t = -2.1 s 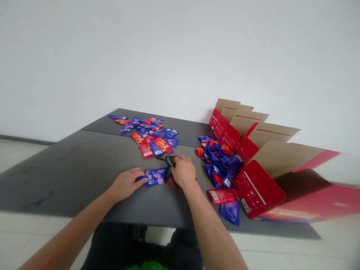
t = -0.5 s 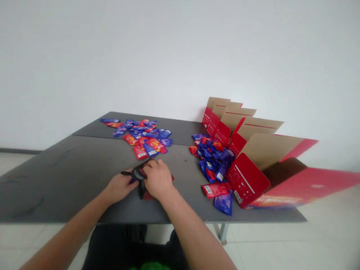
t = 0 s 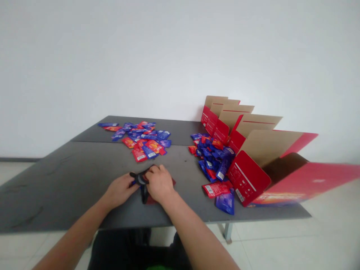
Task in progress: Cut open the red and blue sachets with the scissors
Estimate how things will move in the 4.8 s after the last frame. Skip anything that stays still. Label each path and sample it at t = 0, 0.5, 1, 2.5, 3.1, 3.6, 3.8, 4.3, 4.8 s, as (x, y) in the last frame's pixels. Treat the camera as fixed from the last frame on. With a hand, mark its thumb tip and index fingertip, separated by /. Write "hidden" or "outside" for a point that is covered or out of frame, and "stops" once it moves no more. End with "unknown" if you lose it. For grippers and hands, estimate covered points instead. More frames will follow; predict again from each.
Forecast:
black and dark red cloth pouch: (148, 187) (146, 187) (142, 184) (179, 197) (179, 196) (177, 197) (155, 196) (165, 176) (160, 177)
blue sachet: (134, 183) (132, 183) hidden (151, 179) (151, 167) (147, 178) (138, 186) (145, 186) (143, 187)
left hand: (140, 183)/(139, 186) (140, 182)/(139, 186) (138, 183)/(137, 186) (141, 188)/(144, 179) (140, 173)/(141, 175) (141, 187)/(131, 192) (135, 191)/(135, 194) (138, 189)/(132, 198) (138, 188)/(132, 197)
right hand: (148, 178)/(147, 177) (146, 177)/(146, 177) (143, 175)/(143, 175) (184, 192)/(181, 186) (185, 192)/(182, 187) (184, 192)/(180, 185) (157, 190)/(154, 183) (165, 171)/(164, 167) (159, 170)/(159, 169)

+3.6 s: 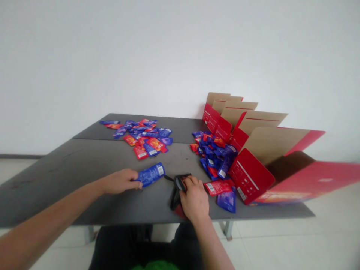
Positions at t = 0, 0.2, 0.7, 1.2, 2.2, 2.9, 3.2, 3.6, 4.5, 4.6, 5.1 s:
black and dark red cloth pouch: (179, 195) (157, 194) (167, 174) (162, 175) (157, 175) (149, 194) (159, 177) (173, 178) (170, 179) (175, 177) (174, 188)
blue sachet: (150, 175) (140, 184) (147, 183) (145, 184) (143, 187) (135, 188) (145, 187) (152, 184) stops
right hand: (186, 190)/(182, 184) (159, 188)/(156, 181) (167, 169)/(166, 165) (161, 168)/(161, 166) (160, 168)/(159, 166) (153, 179)/(152, 178) (162, 169)/(161, 169) (172, 169)/(172, 170) (173, 172)/(172, 172) (176, 170)/(175, 170) (177, 181)/(176, 180)

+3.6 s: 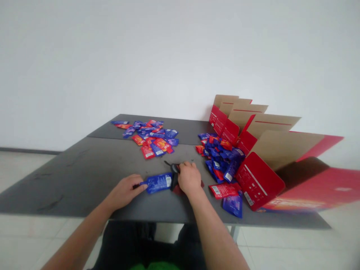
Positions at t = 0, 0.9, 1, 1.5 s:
black and dark red cloth pouch: (177, 178) (175, 179) (179, 177) (179, 188)
right hand: (177, 169)/(177, 169) (178, 172)/(177, 172) (181, 170)/(180, 170) (182, 181)/(180, 180)

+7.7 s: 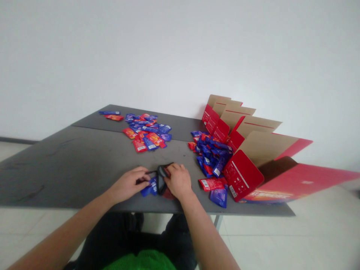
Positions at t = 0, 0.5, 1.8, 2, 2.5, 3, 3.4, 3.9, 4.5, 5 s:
black and dark red cloth pouch: (164, 181) (160, 187) (157, 186) (173, 172) (173, 172) (175, 173) (176, 167) (166, 192) (150, 201) (166, 198)
blue sachet: (151, 187) (147, 190) (156, 183) (158, 182) (159, 180) (160, 181) (161, 180) (147, 197) (140, 185) (147, 185)
left hand: (149, 182)/(150, 183) (150, 188)/(153, 182) (149, 190)/(154, 185) (149, 190)/(155, 184) (149, 190)/(154, 183) (149, 190)/(155, 183) (149, 190)/(154, 185) (140, 193)/(137, 196) (127, 200)/(131, 185) (111, 198)/(124, 184)
right hand: (165, 175)/(165, 172) (164, 179)/(165, 176) (161, 178)/(160, 174) (174, 170)/(173, 168) (175, 169)/(174, 167) (175, 166)/(176, 164) (178, 164)/(178, 163) (173, 182)/(175, 180) (155, 189)/(157, 185) (171, 186)/(172, 184)

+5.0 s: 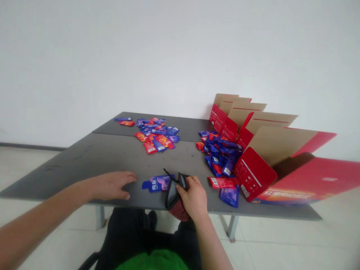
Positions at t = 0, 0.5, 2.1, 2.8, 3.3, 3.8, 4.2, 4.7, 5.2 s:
black and dark red cloth pouch: (176, 197) (177, 198) (177, 188) (166, 173) (161, 177) (156, 180) (169, 177) (161, 180) (154, 185)
blue sachet: (157, 184) (157, 184) (167, 169) (154, 179) (155, 180) (156, 180) (157, 181) (150, 178) (151, 179)
right hand: (180, 185)/(182, 184) (180, 186)/(181, 185) (181, 176)/(181, 171) (170, 166)/(169, 160) (168, 169)/(167, 166) (162, 173)/(162, 170) (175, 169)/(174, 166) (168, 173)/(167, 171) (160, 176)/(161, 174)

